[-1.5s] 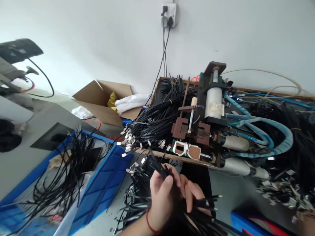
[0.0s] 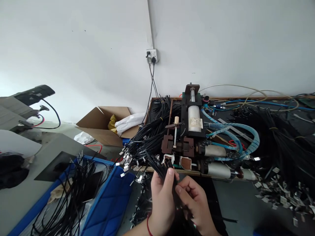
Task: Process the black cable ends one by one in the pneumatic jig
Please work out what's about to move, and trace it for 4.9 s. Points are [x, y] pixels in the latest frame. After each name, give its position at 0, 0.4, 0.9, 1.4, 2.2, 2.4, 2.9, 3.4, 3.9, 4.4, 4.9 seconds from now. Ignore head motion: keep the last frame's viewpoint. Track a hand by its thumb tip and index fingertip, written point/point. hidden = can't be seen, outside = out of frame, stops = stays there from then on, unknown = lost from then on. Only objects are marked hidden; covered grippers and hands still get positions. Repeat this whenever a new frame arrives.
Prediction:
bundle of black cables: [172, 187] [166, 185] [164, 183] [166, 183] [167, 203] [157, 211] [151, 204] [146, 202] outside [159, 206] [156, 197]
left hand: [172, 167]/[173, 175] [162, 169]/[166, 184] [169, 175]/[172, 182] [173, 179]/[178, 182] [152, 170]/[152, 185] [139, 172]/[141, 184] [139, 177]/[142, 185] [117, 184]/[123, 194] unknown
right hand: [177, 185]/[180, 196] [177, 184]/[176, 192] [179, 177]/[184, 188] [180, 176]/[185, 185] [205, 181]/[184, 202] unknown

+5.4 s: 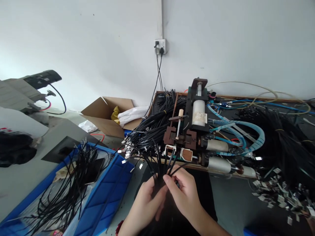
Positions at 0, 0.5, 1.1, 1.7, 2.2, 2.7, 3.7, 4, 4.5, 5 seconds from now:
bundle of black cables: [160, 182] [149, 176] [152, 173] [152, 172] [154, 184] [151, 179] [153, 166] [153, 165] [149, 174] [149, 179]
left hand: [167, 183]/[166, 186] [155, 180]/[159, 190] [160, 177]/[163, 188] [158, 174]/[162, 186] [159, 186]/[163, 194] [161, 178]/[162, 182] [158, 169]/[162, 168] [158, 168]/[162, 168] [156, 175]/[159, 180] [163, 175]/[159, 181]
right hand: [166, 175]/[168, 187] [179, 171]/[179, 194] [177, 164]/[182, 183] [177, 163]/[181, 182] [160, 181]/[173, 192] [162, 172]/[158, 184] [175, 165]/[176, 176] [176, 164]/[175, 173] [169, 165]/[169, 178] [165, 177]/[161, 180]

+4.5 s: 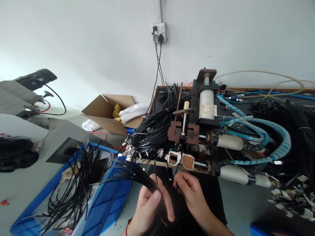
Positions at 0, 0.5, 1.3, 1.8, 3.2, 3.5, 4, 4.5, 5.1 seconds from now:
bundle of black cables: [152, 186] [151, 192] [156, 183] [154, 181] [157, 183] [159, 180] [157, 180] [154, 192] [161, 187]
left hand: [159, 190]/[163, 194] [167, 190]/[162, 193] [166, 186]/[167, 192] [164, 184]/[165, 190] [163, 186]/[170, 195] [163, 182]/[171, 180] [164, 181]/[168, 182] [169, 190]/[163, 189] [170, 187]/[168, 195]
right hand: [173, 174]/[173, 187] [169, 192]/[165, 194] [179, 174]/[178, 184] [179, 172]/[178, 182] [184, 178]/[183, 194] [184, 176]/[185, 189] [182, 170]/[183, 186] [167, 188]/[167, 191] [184, 176]/[186, 190]

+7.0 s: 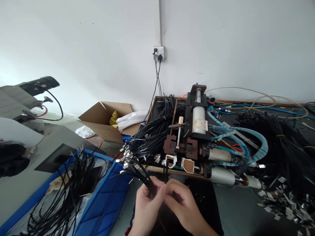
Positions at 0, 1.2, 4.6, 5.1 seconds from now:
bundle of black cables: [153, 187] [149, 171] hidden [146, 178]
left hand: [166, 185]/[163, 190] [155, 168]/[159, 168] unknown
right hand: [162, 195]/[163, 202] [177, 178]/[177, 189] unknown

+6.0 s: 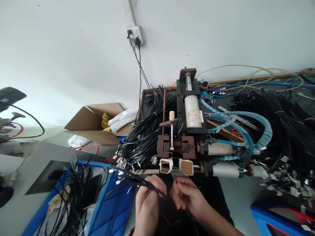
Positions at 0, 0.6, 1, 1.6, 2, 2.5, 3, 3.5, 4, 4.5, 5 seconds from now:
bundle of black cables: [150, 187] [149, 197] [152, 200] [152, 197] [141, 196] [141, 189] [147, 190] [160, 203] [158, 217] [154, 207] [146, 195]
left hand: [154, 189]/[161, 193] [161, 199]/[160, 206] [167, 200]/[166, 203] [142, 190]/[147, 174] [132, 199]/[146, 198] [137, 188]/[145, 186] [147, 189]/[154, 192] [163, 210]/[166, 208] [164, 217]/[164, 215] [149, 201]/[152, 197] [139, 196]/[147, 176]
right hand: [177, 184]/[176, 195] [163, 192]/[176, 203] [171, 213]/[171, 226] [176, 207]/[174, 218] [177, 187]/[174, 197] [172, 183]/[170, 194] [166, 189]/[176, 205] [169, 201]/[165, 201] [174, 212]/[161, 207] [172, 219]/[179, 230] [183, 191]/[180, 201]

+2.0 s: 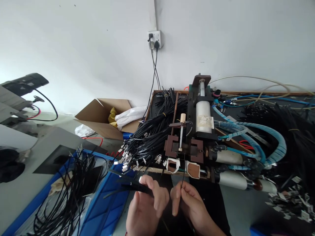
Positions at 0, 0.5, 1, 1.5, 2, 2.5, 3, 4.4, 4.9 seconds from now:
bundle of black cables: [147, 189] [147, 183] [151, 185] [162, 201] [161, 212] [157, 202] [151, 189] [155, 200] [163, 209]
left hand: [139, 190]/[152, 191] [144, 181]/[152, 180] [152, 184]/[158, 188] [167, 206]/[169, 206] [169, 213]/[167, 212] [155, 195]/[157, 193] [147, 188]/[154, 171] [151, 193]/[157, 195] [167, 208]/[169, 212]
right hand: [181, 188]/[177, 197] [177, 183]/[173, 193] [169, 188]/[177, 206] [170, 201]/[165, 201] [176, 211]/[164, 204] [175, 218]/[179, 230] [187, 192]/[183, 202] [167, 200]/[172, 214] [173, 209]/[162, 198]

